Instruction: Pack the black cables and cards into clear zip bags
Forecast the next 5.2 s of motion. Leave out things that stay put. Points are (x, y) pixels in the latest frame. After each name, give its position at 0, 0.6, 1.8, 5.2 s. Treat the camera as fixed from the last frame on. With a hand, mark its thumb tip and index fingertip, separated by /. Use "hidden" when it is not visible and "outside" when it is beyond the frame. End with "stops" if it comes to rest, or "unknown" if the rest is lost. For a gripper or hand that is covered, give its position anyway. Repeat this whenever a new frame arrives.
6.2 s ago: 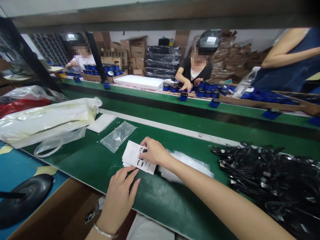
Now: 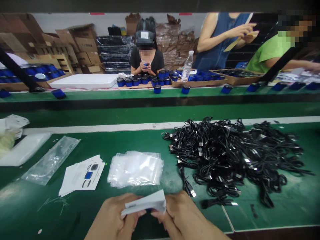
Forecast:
bunch of white instruction cards: (145, 203) (135, 158) (145, 141) (144, 143)
left hand: (140, 197)/(145, 213) (134, 168)/(135, 176) (139, 182)/(141, 167) (128, 208)/(123, 227)
right hand: (153, 207)/(153, 216) (145, 153)/(147, 145) (152, 155)/(152, 147) (146, 178)/(147, 177)

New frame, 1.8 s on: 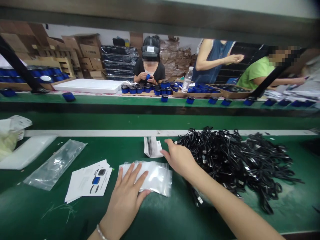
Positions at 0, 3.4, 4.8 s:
clear zip bag: hidden (137, 209) (135, 191)
left hand: (148, 189)/(149, 173) (139, 215)/(135, 235) (134, 202)/(133, 216)
right hand: (161, 161)/(161, 153) (157, 184)/(157, 183) unknown

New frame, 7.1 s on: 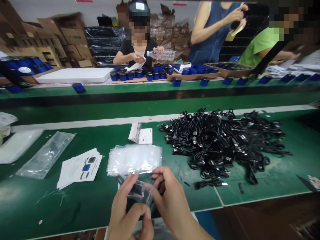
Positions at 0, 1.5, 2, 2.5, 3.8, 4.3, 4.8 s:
clear zip bag: (137, 191) (134, 215) hidden hidden hidden hidden hidden
folded white instruction card: (135, 191) (135, 220) hidden hidden hidden hidden hidden
coiled black USB cable: (140, 191) (129, 218) hidden hidden hidden hidden hidden
clear zip bag: hidden hidden hidden (123, 189) (140, 190) (132, 185) (132, 187)
left hand: (141, 207)/(146, 218) (134, 196)/(136, 207) unknown
right hand: (152, 188)/(149, 185) (143, 199)/(140, 208) (149, 171)/(144, 164) (138, 189)/(132, 187) (137, 200)/(142, 205) (148, 198)/(147, 201) (180, 153)/(174, 145)

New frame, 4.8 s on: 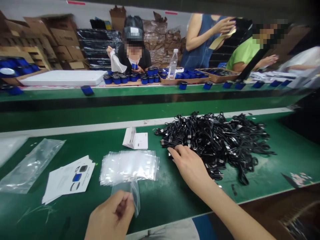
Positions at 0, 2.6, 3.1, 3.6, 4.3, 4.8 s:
clear zip bag: (127, 197) (138, 188) (131, 198) (127, 196) (123, 193) (120, 194)
folded white instruction card: hidden hidden (141, 202) (131, 198) (119, 192) (119, 192)
left hand: (131, 198)/(128, 211) (135, 196)/(136, 199) (136, 212)/(140, 213) unknown

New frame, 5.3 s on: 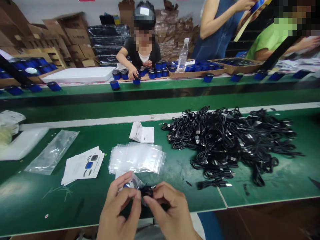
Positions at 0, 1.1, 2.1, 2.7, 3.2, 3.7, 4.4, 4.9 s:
bunch of white instruction cards: (142, 133) (142, 133) (142, 133) (142, 133) (142, 133) (142, 133) (147, 134) (150, 133)
stack of clear zip bags: (137, 159) (137, 159) (137, 159) (137, 159) (147, 161) (141, 164) (142, 164) (144, 165)
clear zip bag: (130, 184) (137, 203) (137, 210) hidden hidden hidden hidden hidden
folded white instruction card: (128, 183) (136, 204) (137, 213) hidden hidden hidden hidden hidden
coiled black USB cable: (143, 193) (134, 207) (137, 214) hidden hidden hidden hidden hidden
left hand: (137, 193)/(140, 199) (143, 204)/(141, 191) (133, 192)/(134, 203) unknown
right hand: (149, 195)/(155, 207) (147, 195)/(142, 194) (150, 195)/(150, 205) (109, 184)/(113, 156) (116, 184)/(120, 165) (146, 175)/(145, 148) (151, 175)/(150, 155) (155, 179)/(153, 156)

